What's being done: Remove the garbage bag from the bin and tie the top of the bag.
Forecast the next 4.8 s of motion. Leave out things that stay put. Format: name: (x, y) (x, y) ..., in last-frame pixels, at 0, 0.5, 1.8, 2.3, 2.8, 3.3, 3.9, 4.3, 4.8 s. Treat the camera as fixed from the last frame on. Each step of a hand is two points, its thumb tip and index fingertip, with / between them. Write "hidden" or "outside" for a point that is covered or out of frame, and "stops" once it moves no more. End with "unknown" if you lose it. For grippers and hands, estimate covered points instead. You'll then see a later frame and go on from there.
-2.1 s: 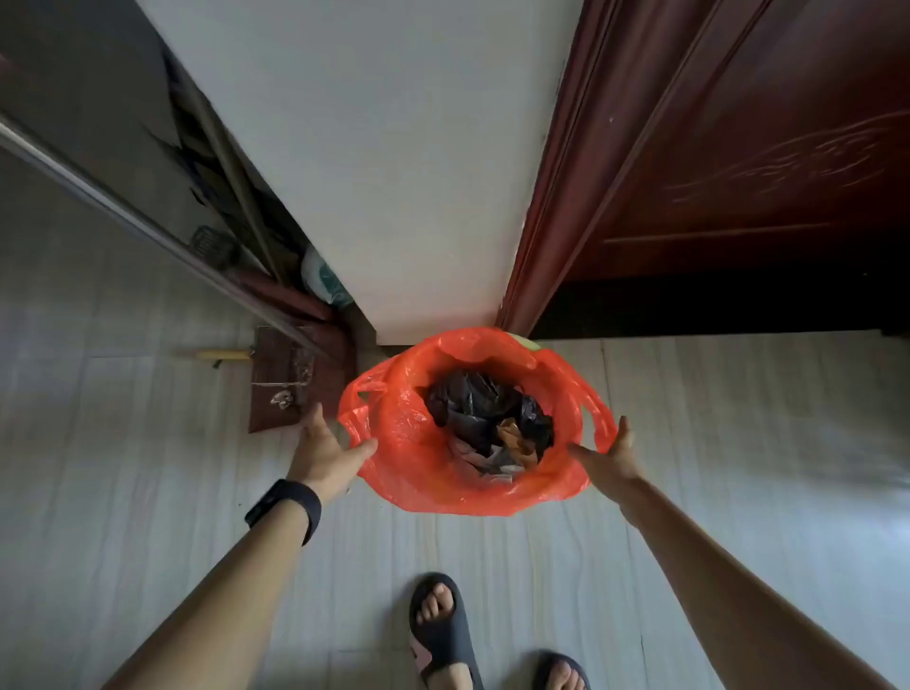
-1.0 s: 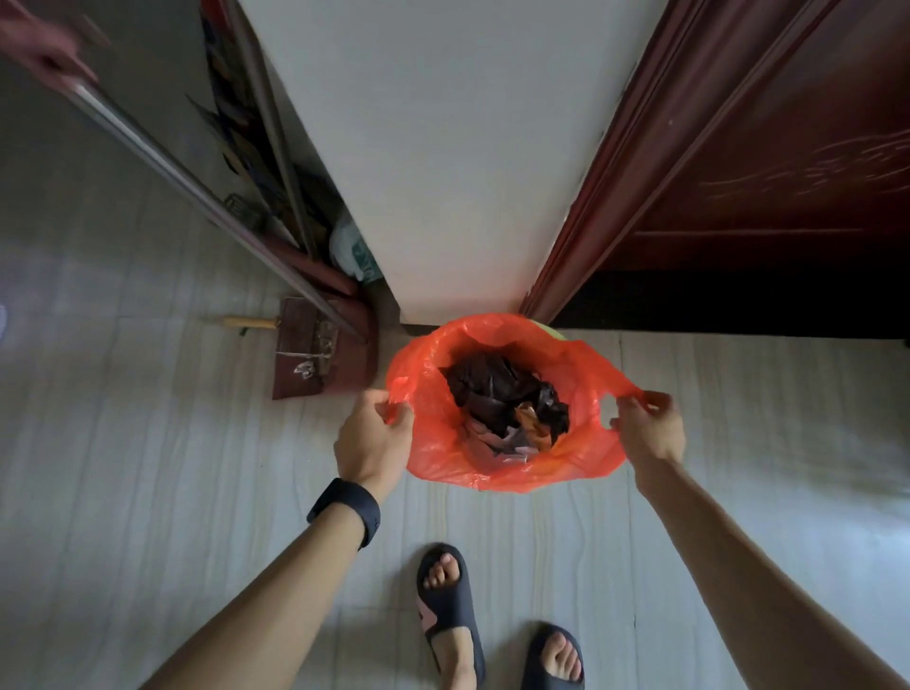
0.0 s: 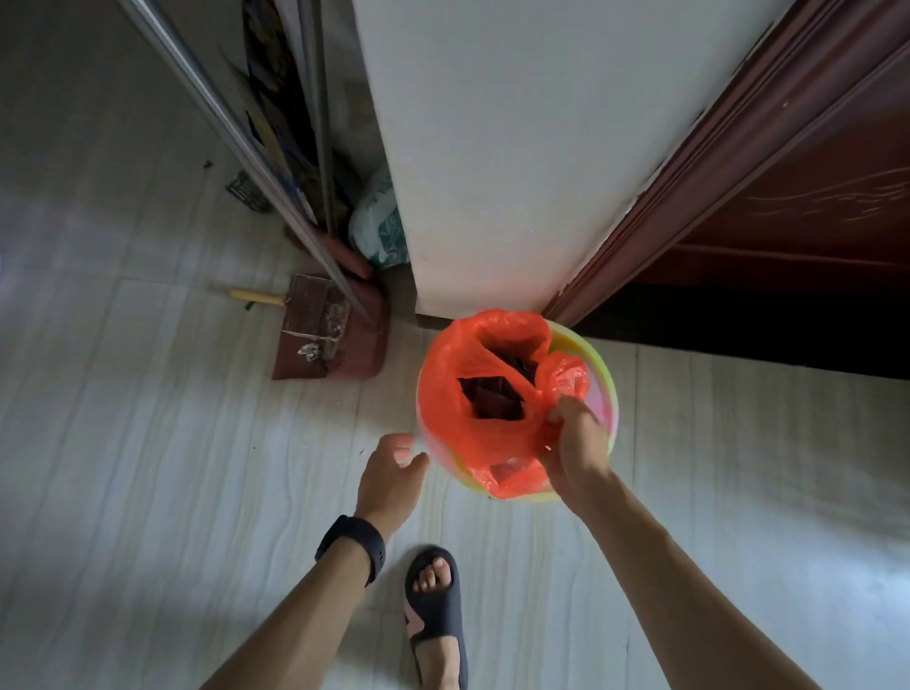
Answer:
red plastic garbage bag: (495, 398) (511, 407) (852, 499) (773, 565) (841, 645) (823, 673) (754, 653) (725, 630) (693, 626)
left hand: (422, 453)/(417, 440) (439, 422)/(435, 421) (859, 443)/(883, 405) (840, 568)/(876, 567) outside outside (833, 676)/(795, 650) (863, 617)/(815, 608) (802, 571)/(783, 591)
right hand: (547, 421)/(544, 413) (515, 455)/(571, 373) outside (807, 588)/(822, 586) outside outside outside (810, 658)/(827, 604) (752, 641)/(747, 629)

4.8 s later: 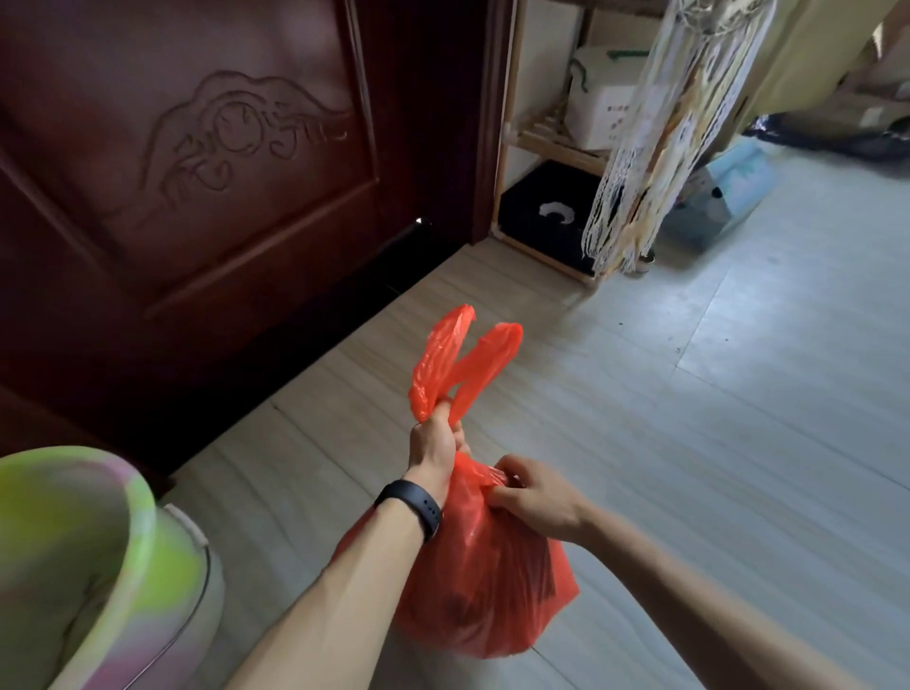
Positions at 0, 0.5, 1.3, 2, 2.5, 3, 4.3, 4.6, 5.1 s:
red plastic garbage bag: (481, 548) (445, 546) (461, 539) (455, 553) (458, 557) (459, 558) (460, 535) (471, 528) (457, 515)
left hand: (453, 397)/(453, 427) (481, 423)/(481, 442) (451, 413)/(462, 434) (474, 457)/(476, 440) (507, 488)/(508, 495) (457, 470)/(451, 488) (480, 455)/(480, 444) (467, 418)/(473, 429) (444, 394)/(439, 412)
right hand: (486, 495)/(489, 490) (458, 465)/(459, 475) (509, 434)/(495, 463) (489, 469)/(467, 472) (506, 431)/(491, 460) (497, 488)/(497, 466) (505, 458)/(518, 444) (497, 449)/(518, 441) (493, 429)/(494, 428)

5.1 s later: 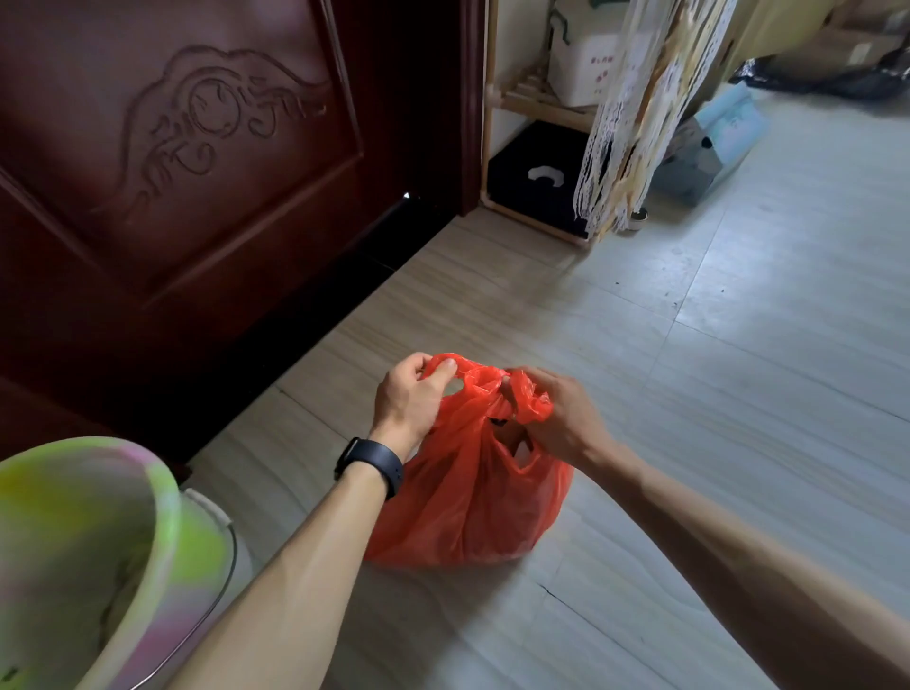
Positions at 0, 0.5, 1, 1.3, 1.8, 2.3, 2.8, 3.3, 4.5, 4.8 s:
red plastic garbage bag: (472, 472) (471, 472) (493, 466) (490, 458) (479, 456) (475, 460) (481, 454) (468, 464) (496, 476) (490, 472)
left hand: (450, 357)/(446, 376) (416, 336)/(416, 351) (393, 345)/(399, 348) (463, 390)/(450, 396) (439, 386)/(425, 384) (404, 379)/(421, 409) (447, 372)/(454, 387) (423, 380)/(435, 385) (495, 406)/(490, 412) (509, 409)/(508, 401)
right hand: (501, 387)/(501, 387) (513, 364)/(527, 398) (584, 392)/(574, 409) (549, 358)/(546, 376) (513, 381)/(504, 390) (520, 365)/(514, 384) (501, 363)/(492, 378) (507, 398)/(501, 422) (506, 371)/(500, 403) (513, 379)/(511, 395)

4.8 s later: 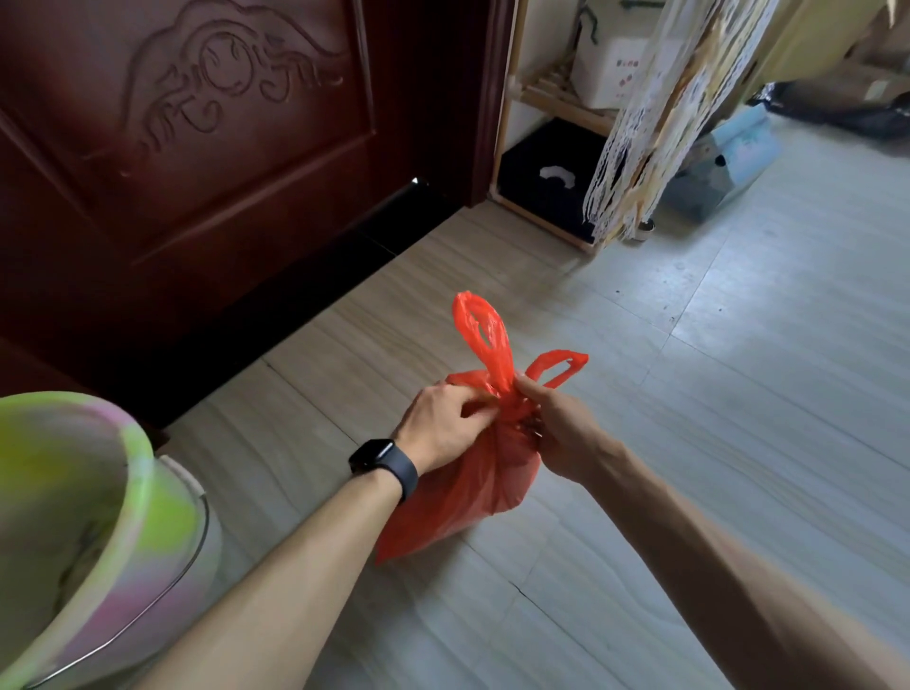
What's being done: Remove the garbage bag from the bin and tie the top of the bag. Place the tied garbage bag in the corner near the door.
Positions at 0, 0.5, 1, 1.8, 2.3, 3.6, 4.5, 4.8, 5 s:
red plastic garbage bag: (476, 467) (463, 484) (471, 486) (482, 484) (517, 482) (528, 480) hidden hidden hidden
left hand: (501, 406)/(501, 398) (472, 422)/(476, 425) (477, 390)/(484, 403) (450, 399)/(440, 401) (490, 403)/(486, 380) (489, 427)/(485, 419) unknown
right hand: (508, 375)/(505, 391) (482, 438)/(488, 426) (495, 405)/(510, 392) (525, 395)/(526, 404) (537, 374)/(538, 386) (537, 342)/(531, 372) unknown

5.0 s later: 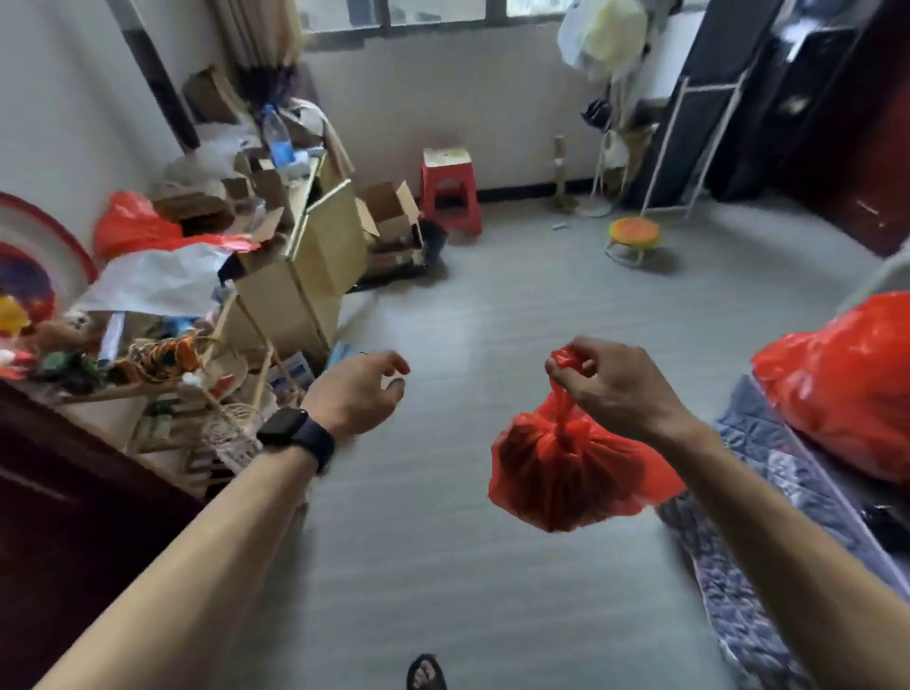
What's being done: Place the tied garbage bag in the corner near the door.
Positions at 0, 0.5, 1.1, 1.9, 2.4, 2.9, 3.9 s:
red plastic garbage bag: (572, 467) (620, 247) (704, 155) (806, 74) (897, 74) outside outside
left hand: (402, 379)/(407, 369) (529, 194)/(534, 194) (635, 119)/(639, 121) (775, 68)/(778, 75) (851, 69)/(853, 73) outside outside
right hand: (549, 361)/(570, 381) (654, 181)/(668, 197) (732, 112)/(737, 120) (848, 70)/(852, 74) outside outside outside

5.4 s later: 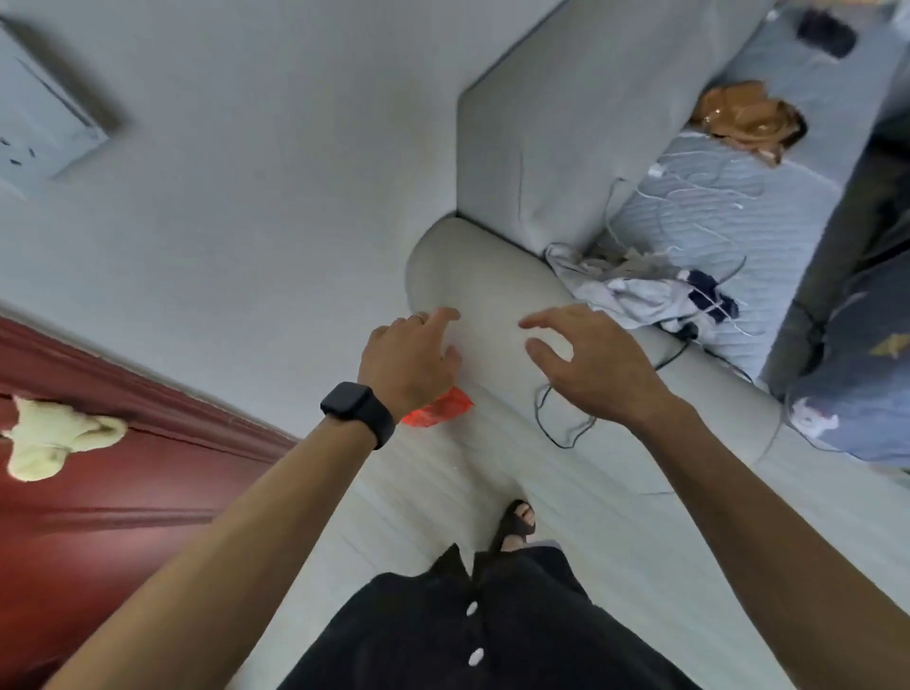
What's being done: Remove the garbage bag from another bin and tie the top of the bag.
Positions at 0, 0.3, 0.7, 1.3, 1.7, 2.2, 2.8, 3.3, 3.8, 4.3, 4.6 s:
left hand: (452, 343)/(457, 309) (669, 408)/(677, 386) outside outside outside outside outside outside outside outside outside
right hand: (529, 343)/(518, 326) (841, 499)/(833, 469) outside unknown

